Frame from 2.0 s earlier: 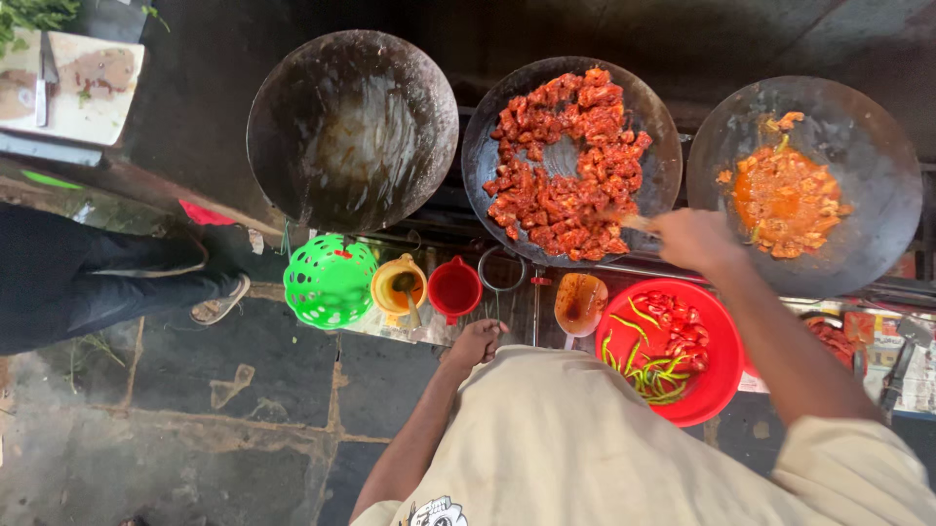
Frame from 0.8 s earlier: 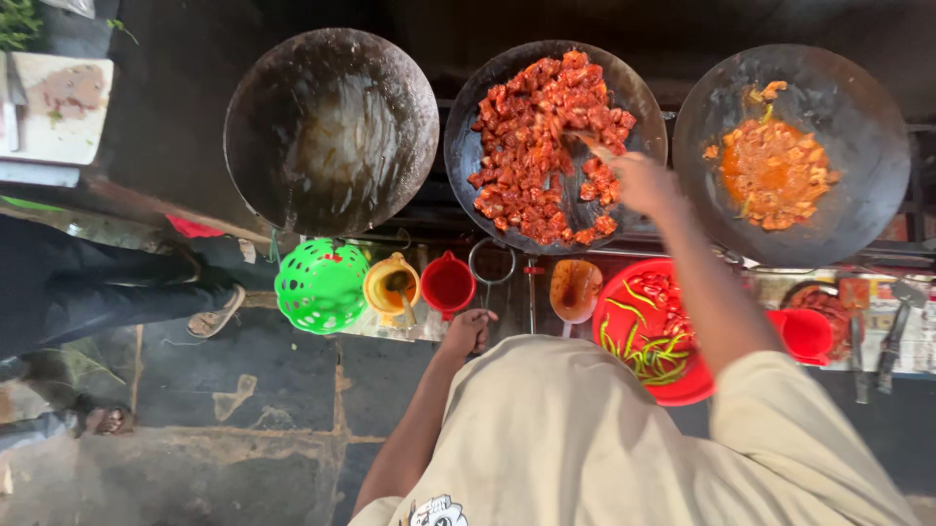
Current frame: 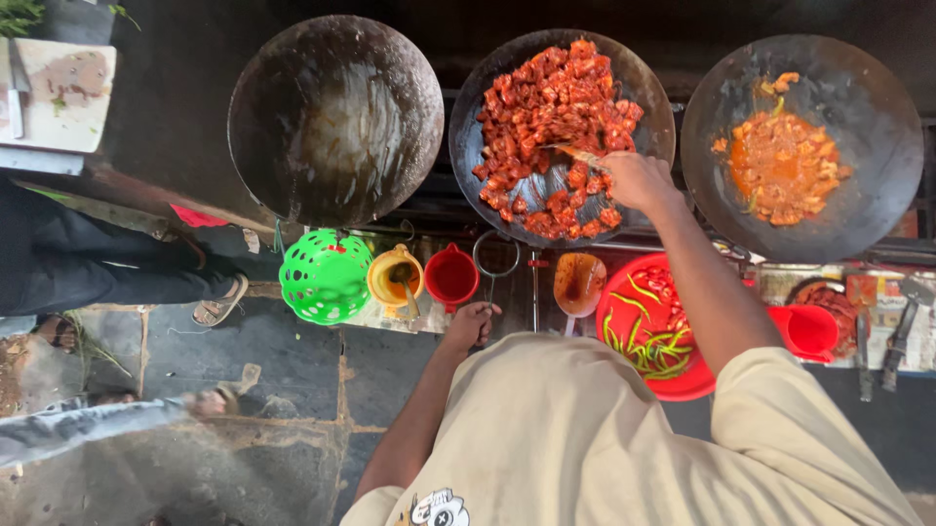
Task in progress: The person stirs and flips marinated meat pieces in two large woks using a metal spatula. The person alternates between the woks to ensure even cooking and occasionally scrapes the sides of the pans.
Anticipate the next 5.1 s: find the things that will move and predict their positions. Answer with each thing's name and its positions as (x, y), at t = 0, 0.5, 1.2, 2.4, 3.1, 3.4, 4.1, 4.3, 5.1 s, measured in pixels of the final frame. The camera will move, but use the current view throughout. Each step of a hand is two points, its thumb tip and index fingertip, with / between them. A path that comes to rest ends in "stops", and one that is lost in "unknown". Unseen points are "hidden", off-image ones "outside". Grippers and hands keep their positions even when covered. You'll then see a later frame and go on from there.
long-handled metal spatula: (588, 158) (595, 179) (659, 181) (621, 178) (592, 248) (594, 251) (600, 274) (593, 288) (615, 276)
left hand: (489, 310)/(497, 314) (488, 308)/(497, 311) (496, 309)/(507, 311) (478, 324)/(483, 327) (478, 332)/(478, 328) (474, 344)/(472, 341) (522, 281)/(522, 277) (532, 270)/(528, 270) (517, 245)/(508, 245)
right hand: (620, 185)/(596, 165) (633, 202)/(605, 192) (679, 204)/(657, 191) (622, 252)/(624, 253) (584, 299)/(599, 281) (583, 303)/(600, 290) (586, 333)/(597, 316) (584, 350)/(595, 330) (606, 331)/(615, 317)

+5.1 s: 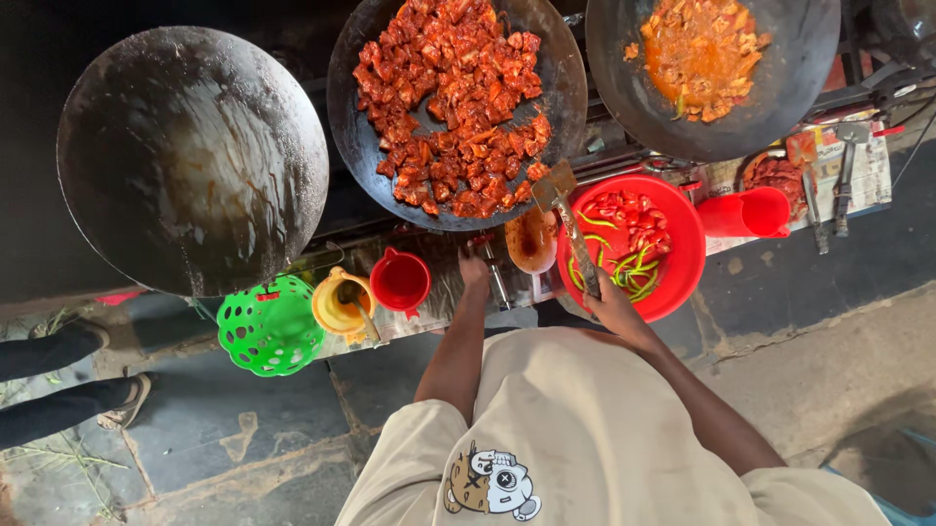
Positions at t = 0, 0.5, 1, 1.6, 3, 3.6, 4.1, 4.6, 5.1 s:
long-handled metal spatula: (575, 234) (573, 229) (541, 260) (575, 266) (752, 216) (853, 48) outside (931, 53) (878, 21)
left hand: (467, 234)/(460, 235) (472, 233)/(472, 234) (482, 328)/(479, 324) (475, 352)/(475, 340) (534, 332)/(538, 339) (624, 307)/(623, 306) (640, 391)/(634, 392) (627, 379)/(620, 377) (613, 363)/(604, 361)
right hand: (583, 293)/(588, 275) (584, 287)/(586, 274) (566, 290)/(560, 311) (591, 299)/(586, 320) (790, 277)/(792, 240) (909, 61)/(877, 55) outside/(912, 11) outside (931, 20)/(898, 21)

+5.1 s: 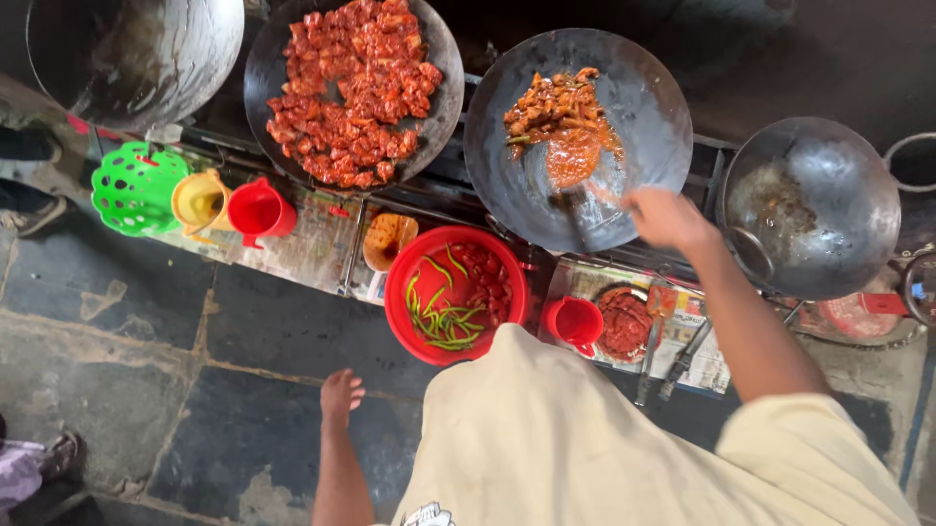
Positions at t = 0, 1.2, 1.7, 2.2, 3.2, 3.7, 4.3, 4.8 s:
long-handled metal spatula: (605, 196) (594, 108) (556, 121) (546, 89) (589, 186) (608, 138) (613, 179) (621, 194)
left hand: (351, 364)/(352, 363) (380, 388)/(384, 387) (358, 425)/(360, 424) (336, 384)/(340, 383) (353, 444)/(359, 444) (352, 381)/(359, 384) (360, 380)/(363, 379) (363, 419)/(365, 418)
right hand: (633, 212)/(620, 204) (611, 142)/(605, 128) (577, 169)/(565, 126) (569, 118)/(564, 106) (604, 234)/(595, 205) (604, 194)/(611, 165) (632, 202)/(617, 187) (655, 227)/(640, 207)

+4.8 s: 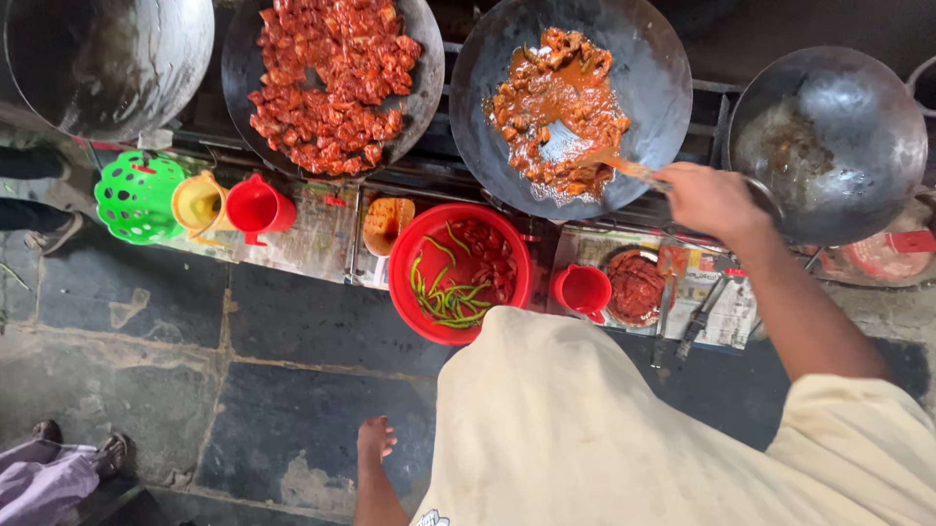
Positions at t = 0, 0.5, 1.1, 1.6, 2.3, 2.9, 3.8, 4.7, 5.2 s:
long-handled metal spatula: (635, 169) (627, 182) (640, 189) (645, 177) (610, 154) (629, 185) (669, 183) (639, 202) (513, 116)
left hand: (386, 414)/(388, 413) (393, 365)/(396, 362) (394, 386)/(396, 383) (396, 374)/(398, 374) (393, 382)/(394, 380) (391, 402)/(397, 397) (381, 394)/(383, 391) (372, 357)/(376, 354) (382, 346)/(385, 343)
right hand: (673, 201)/(655, 182) (676, 196)/(662, 181) (683, 197)/(668, 184) (700, 177)/(682, 169) (637, 117)/(623, 121) (684, 174)/(670, 163) (702, 192)/(688, 184) (676, 203)/(664, 190) (542, 153)/(518, 119)

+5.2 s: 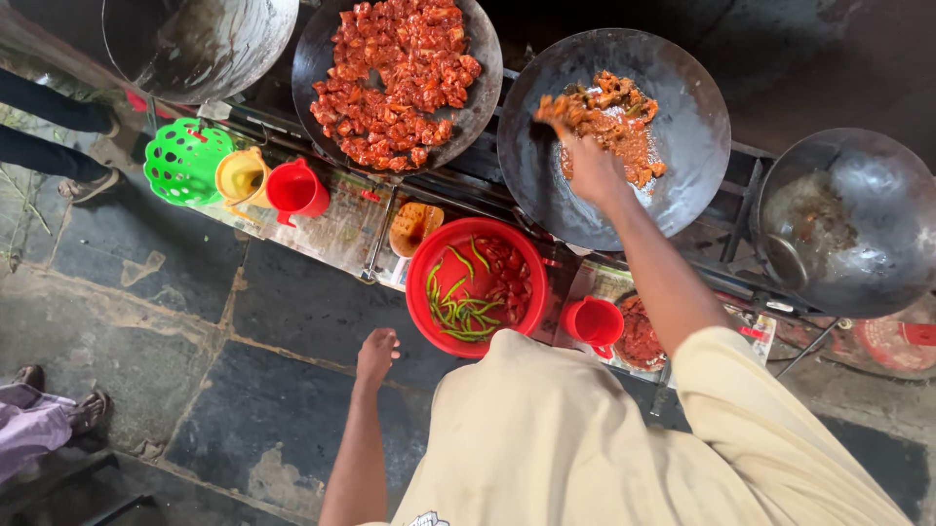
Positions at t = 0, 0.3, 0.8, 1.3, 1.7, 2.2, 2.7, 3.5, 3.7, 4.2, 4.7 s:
long-handled metal spatula: (563, 133) (574, 197) (611, 231) (684, 116) (649, 60) (638, 158) (626, 167) (623, 147) (645, 99) (641, 207) (674, 200)
left hand: (392, 333)/(394, 331) (385, 363)/(389, 361) (386, 388)/(390, 387) (376, 389)/(378, 388) (378, 406)/(380, 405) (381, 426)/(381, 427) (375, 427)/(380, 427) (352, 399)/(360, 402) (359, 384)/(362, 381) (372, 392)/(375, 395) (395, 357)/(396, 356)
right hand: (585, 173)/(568, 136) (601, 209)/(591, 200) (646, 255)/(630, 247) (714, 155)/(697, 136) (672, 84)/(673, 74) (663, 173)/(646, 164) (648, 212)/(632, 185) (652, 165)/(656, 166) (642, 150)/(644, 128) (676, 243)/(660, 220) (695, 223)/(682, 198)

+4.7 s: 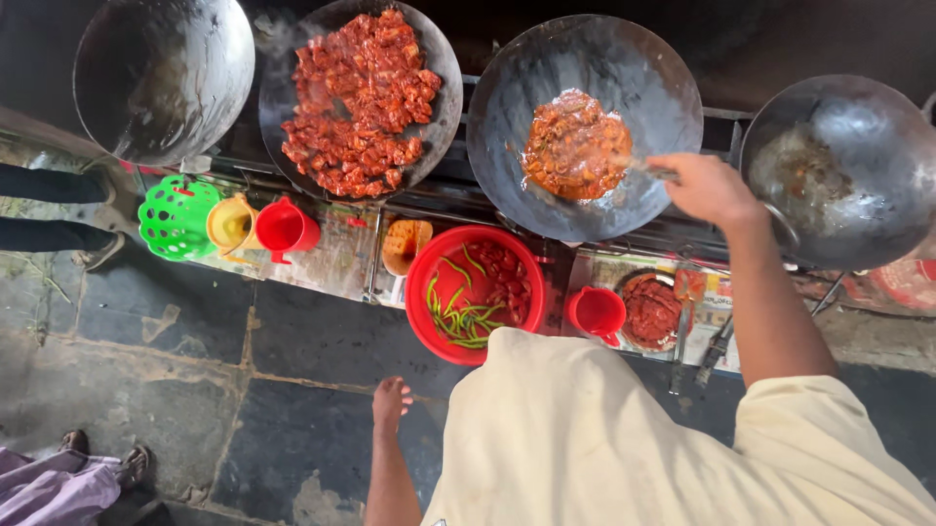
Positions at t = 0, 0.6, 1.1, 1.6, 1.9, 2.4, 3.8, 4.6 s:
long-handled metal spatula: (646, 169) (650, 170) (646, 151) (649, 157) (631, 145) (605, 129) (626, 137) (625, 135)
right hand: (671, 188)/(653, 165) (704, 189)/(691, 170) (700, 163)/(684, 149) (696, 156)/(674, 148) (662, 125)/(648, 126) (612, 109)/(619, 100) (659, 110)/(666, 95) (657, 110)/(660, 95)

